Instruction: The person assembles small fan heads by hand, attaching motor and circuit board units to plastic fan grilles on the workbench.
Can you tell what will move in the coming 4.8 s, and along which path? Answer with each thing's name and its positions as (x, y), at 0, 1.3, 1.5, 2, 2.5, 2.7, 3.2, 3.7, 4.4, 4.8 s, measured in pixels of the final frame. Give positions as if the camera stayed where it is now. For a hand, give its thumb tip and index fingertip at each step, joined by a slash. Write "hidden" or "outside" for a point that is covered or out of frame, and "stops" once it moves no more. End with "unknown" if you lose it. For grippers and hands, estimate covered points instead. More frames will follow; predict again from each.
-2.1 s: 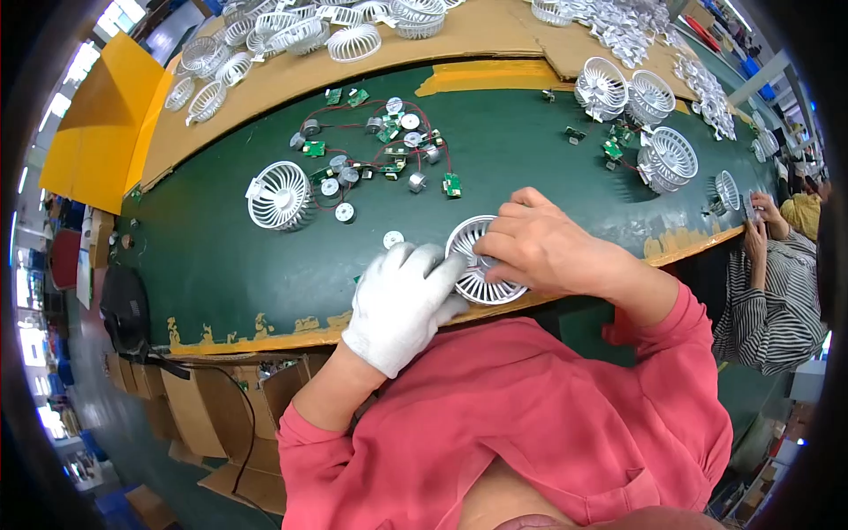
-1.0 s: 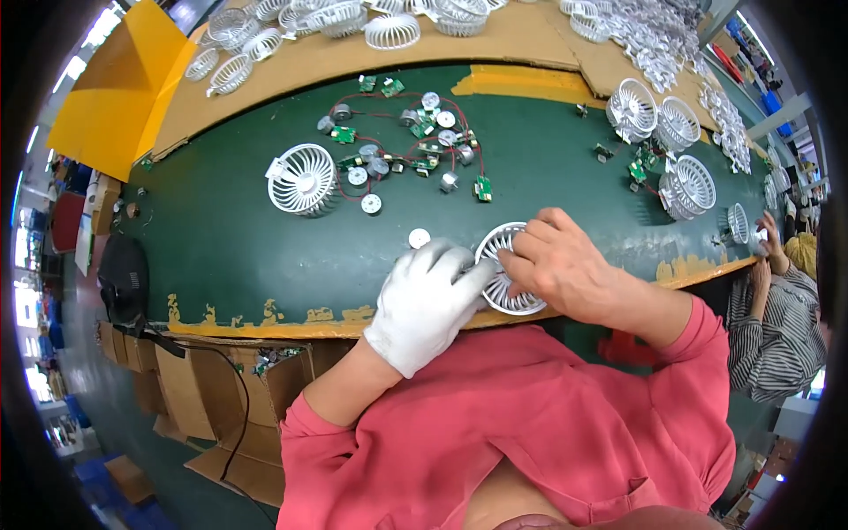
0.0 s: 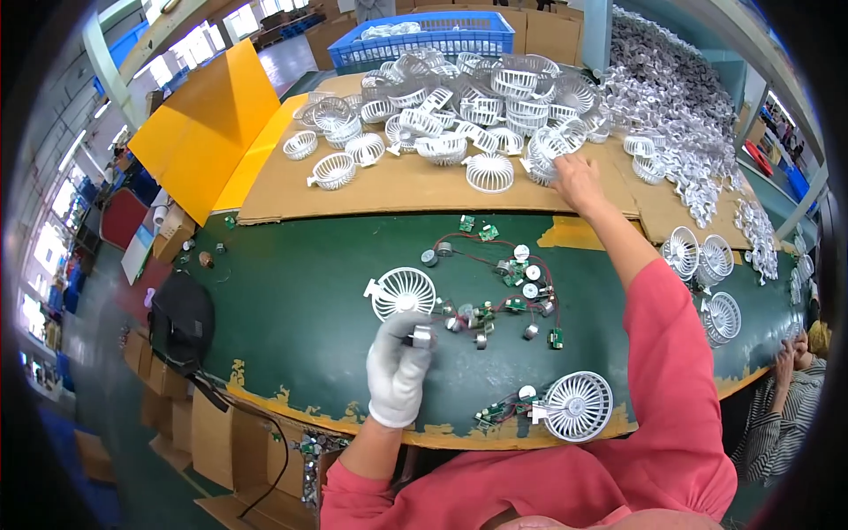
white round fan grille: (576, 405) (576, 405) hidden hidden hidden hidden hidden hidden (576, 405) (672, 358)
white round fan grille: (551, 150) (615, 356) (587, 408) (597, 401) (601, 410) (601, 410) (588, 406) (593, 409) (602, 410) (691, 355)
small motor wired to green circuit board: (420, 337) (490, 401) (505, 414) (506, 416) (537, 422) (558, 416) (572, 400) (575, 397) (579, 394) (678, 351)
left hand: (444, 352)/(442, 330) (495, 402)/(502, 381) (505, 413)/(509, 390) (509, 416)/(510, 394) (544, 424)/(542, 396) (569, 427)/(573, 384) (543, 431)/(558, 396) (531, 425)/(544, 410) (555, 428)/(560, 361) (542, 413)/(548, 367)
right hand: (552, 183)/(554, 167) (609, 376)/(615, 361) (585, 433)/(588, 426) (617, 408)/(610, 413) (611, 403)/(607, 388) (569, 455)/(576, 418) (574, 408)/(585, 396) (569, 408)/(575, 404) (556, 433)/(617, 357) (659, 382)/(693, 331)

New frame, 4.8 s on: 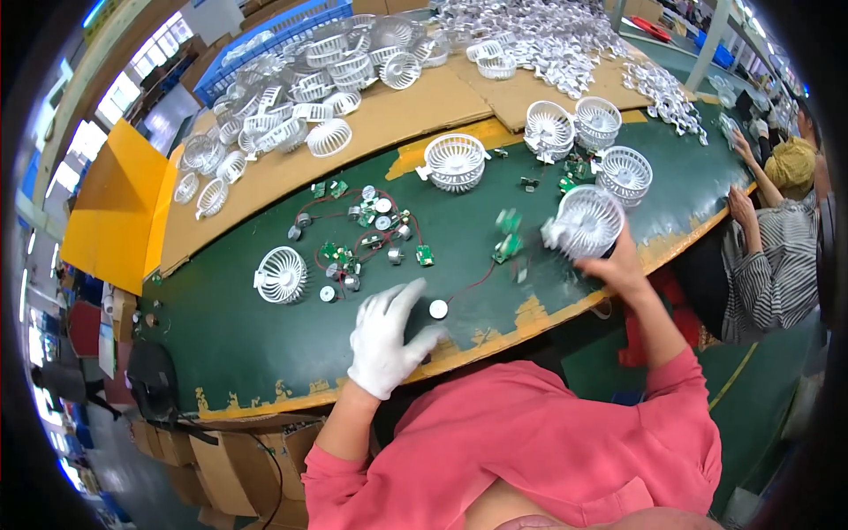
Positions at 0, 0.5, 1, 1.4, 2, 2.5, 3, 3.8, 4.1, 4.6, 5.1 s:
white round fan grille: (583, 233) (638, 169) hidden hidden hidden hidden hidden hidden hidden hidden hidden
white round fan grille: (588, 220) (638, 154) (638, 154) (638, 154) hidden hidden hidden hidden hidden hidden hidden
white round fan grille: (454, 158) (454, 158) (455, 156) (436, 210) (450, 309) (457, 320) (457, 323) (459, 324) (459, 324) hidden hidden
white round fan grille: (456, 175) (456, 175) (456, 175) (456, 175) (456, 175) (456, 175) (456, 175) (450, 180) (485, 211) (456, 323) (450, 323)
small motor wired to green circuit board: (439, 309) (439, 309) (452, 315) (357, 374) (425, 342) (457, 324) (457, 324) (457, 324) (457, 324) hidden hidden
small motor wired to green circuit board: hidden hidden hidden hidden hidden hidden hidden (360, 219) (227, 242) (332, 348) (454, 320)
left hand: (439, 333)/(419, 284) (421, 319)/(412, 289) (452, 327)/(457, 307) (379, 365)/(349, 352) (446, 352)/(427, 315) (440, 356)/(433, 328) (438, 364)/(436, 334) (360, 226)/(352, 212) (226, 244)/(219, 224) (346, 349)/(322, 322) (452, 361)/(430, 319)
right hand: (579, 263)/(600, 199) (644, 179)/(671, 158) (477, 173)/(474, 149) (458, 254)/(462, 245) (454, 365)/(432, 333) (468, 329)/(457, 312) (471, 329)/(468, 320) (471, 181)/(478, 185) (501, 210)/(503, 207) (461, 299)/(446, 297) (452, 341)/(438, 315)

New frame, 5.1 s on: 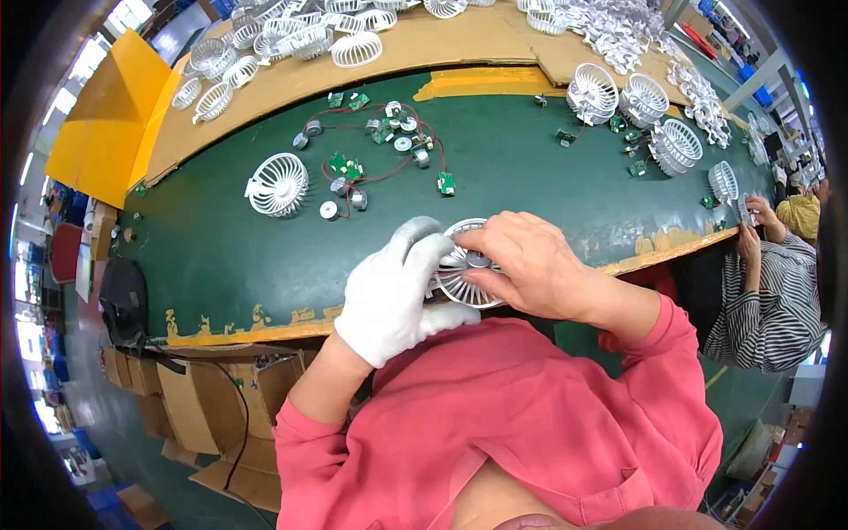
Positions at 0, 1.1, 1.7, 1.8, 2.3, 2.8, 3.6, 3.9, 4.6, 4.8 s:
white round fan grille: (356, 49) (356, 49) (356, 49) (356, 49) (363, 53) (472, 114) (480, 247) (474, 245) (460, 242) (453, 248)
small motor wired to green circuit board: (329, 209) (329, 209) (340, 214) (306, 215) (318, 226) (221, 217) (415, 274) (419, 258) hidden hidden
left hand: (465, 306)/(451, 254) (393, 256)/(385, 237) (349, 216)/(329, 210) (312, 214)/(302, 211) (341, 233)/(318, 215) (224, 219)/(199, 196) (418, 286)/(413, 231) (428, 251)/(397, 200) (419, 293)/(412, 253) (414, 292)/(407, 253)
right hand: (470, 284)/(461, 251) (481, 283)/(477, 257) (432, 159)/(416, 126) (400, 125)/(386, 95) (348, 76)/(365, 38) (496, 72)/(461, 87) (447, 231)/(434, 210) (434, 286)/(415, 228) (455, 257)/(464, 253) (442, 260)/(456, 258)

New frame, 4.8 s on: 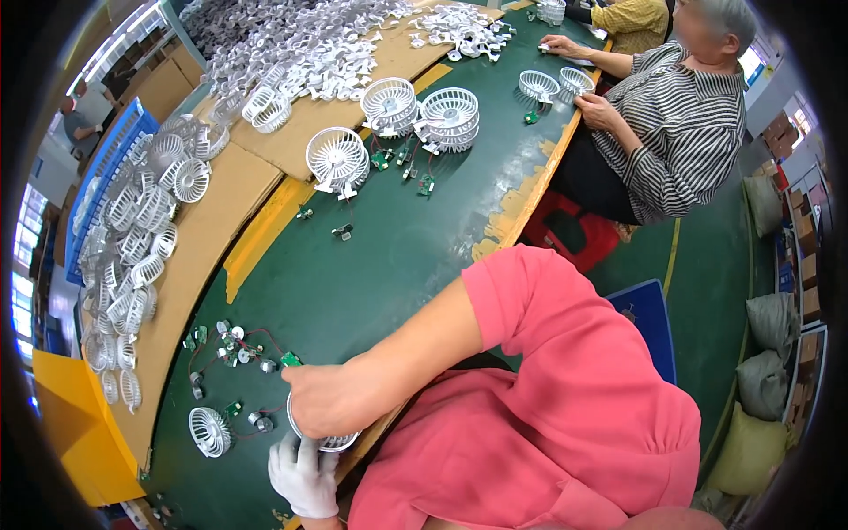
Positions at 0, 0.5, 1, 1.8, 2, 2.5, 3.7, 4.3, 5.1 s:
white round fan grille: hidden hidden (345, 380) (493, 150) hidden hidden hidden hidden hidden
white round fan grille: hidden hidden (345, 374) (494, 147) hidden hidden hidden hidden hidden
white round fan grille: (323, 416) (325, 418) (342, 365) (494, 137) (493, 137) (501, 141) (498, 142) (498, 142) (424, 122)
white round fan grille: hidden hidden hidden hidden hidden hidden (227, 240) (299, 249) (299, 249)
bunch of white fan grilles: (139, 219) (139, 219) (139, 219) (139, 219) (139, 219) (147, 192) (160, 242) (175, 290) (185, 328)
small motor wired to green circuit board: hidden hidden (342, 364) (494, 138) (494, 138) (505, 144) (502, 145) (500, 144) hidden
left hand: (337, 447)/(310, 428) (343, 449)/(311, 435) (364, 402)/(320, 367) (252, 174)/(233, 155) (229, 141)/(210, 121) (211, 142)/(186, 127) (142, 207)/(133, 194) (136, 265)/(145, 272) (245, 432)/(237, 423)
right hand: (329, 421)/(336, 413) (328, 428)/(328, 421) (377, 408)/(324, 340) (489, 178)/(520, 125) (488, 177)/(521, 126) (503, 182)/(532, 142) (504, 179)/(528, 143) (504, 179)/(526, 140) (445, 226)/(440, 201)

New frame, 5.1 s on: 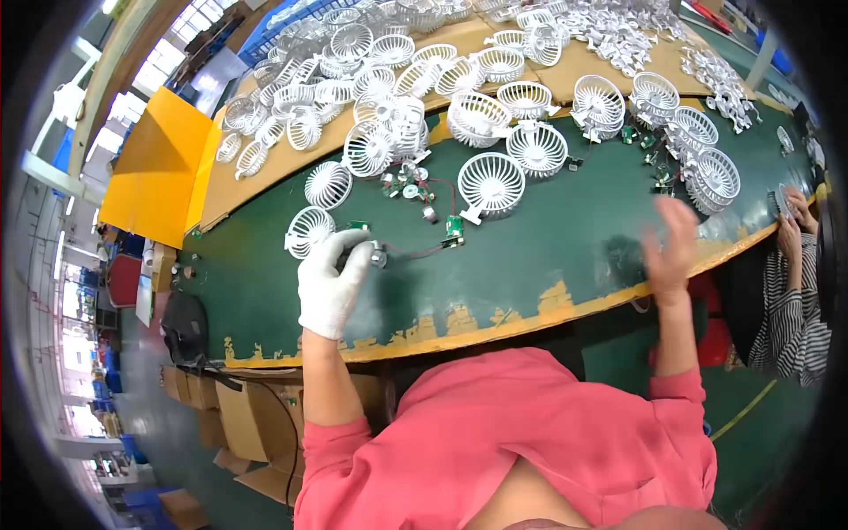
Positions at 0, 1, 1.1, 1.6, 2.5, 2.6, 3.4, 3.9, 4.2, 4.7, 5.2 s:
white round fan grille: (490, 184) (471, 293) (466, 291) (447, 290) (451, 285) (450, 284) (452, 295) (452, 295) hidden hidden hidden
white round fan grille: (537, 148) (537, 148) (537, 148) (537, 148) (537, 148) (537, 148) (542, 149) (459, 287) (452, 285) (445, 280) (463, 285)
small motor wired to green circuit board: (378, 254) (387, 265) (352, 304) (463, 323) (465, 289) (465, 288) (468, 290) hidden hidden hidden hidden
small motor wired to green circuit board: hidden hidden hidden (368, 259) (368, 259) (368, 259) (369, 264) (257, 313) (311, 314) (444, 297) (474, 288)
left hand: (361, 246)/(360, 234) (377, 280)/(360, 264) (350, 305)/(326, 284) (445, 338)/(446, 319) (437, 318)/(436, 297) (437, 318)/(435, 298) (383, 263)/(368, 253) (260, 317)/(243, 289) (324, 315)/(300, 281) (422, 324)/(405, 274) (431, 323)/(430, 297)
right hand: (651, 224)/(666, 200) (486, 333)/(479, 321) (477, 332)/(471, 320) (447, 344)/(434, 305) (466, 302)/(468, 289) (466, 301)/(469, 289) (553, 179)/(553, 160) (504, 312)/(495, 278) (489, 306)/(467, 259) (433, 317)/(420, 288) (470, 296)/(469, 286)

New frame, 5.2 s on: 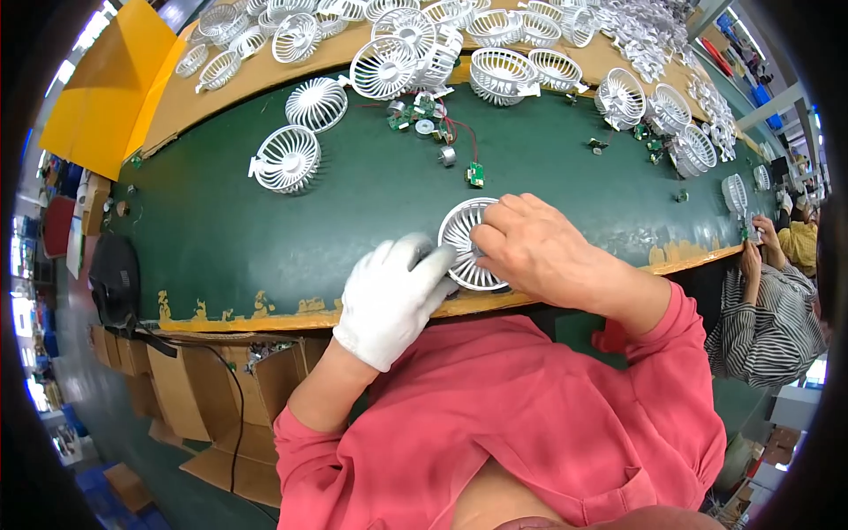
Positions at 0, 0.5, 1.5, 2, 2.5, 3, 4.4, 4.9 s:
white round fan grille: (504, 72) (504, 72) (502, 72) (550, 68) (488, 235) (493, 234) (481, 241) (485, 239)
small motor wired to green circuit board: hidden hidden hidden (403, 117) (283, 88) (279, 62) (476, 242) (478, 241)
left hand: (442, 286)/(447, 255) (440, 281)/(452, 255) (432, 176)/(452, 159) (401, 145)/(401, 129) (272, 90)/(279, 81) (292, 75)/(280, 59) (446, 284)/(450, 252) (432, 255)/(428, 211)
right hand: (487, 257)/(491, 246) (488, 259)/(490, 242) (537, 93)/(524, 70) (545, 85)/(550, 81) (468, 296)/(471, 275) (485, 289)/(480, 247) (487, 259)/(483, 233) (474, 284)/(464, 237)

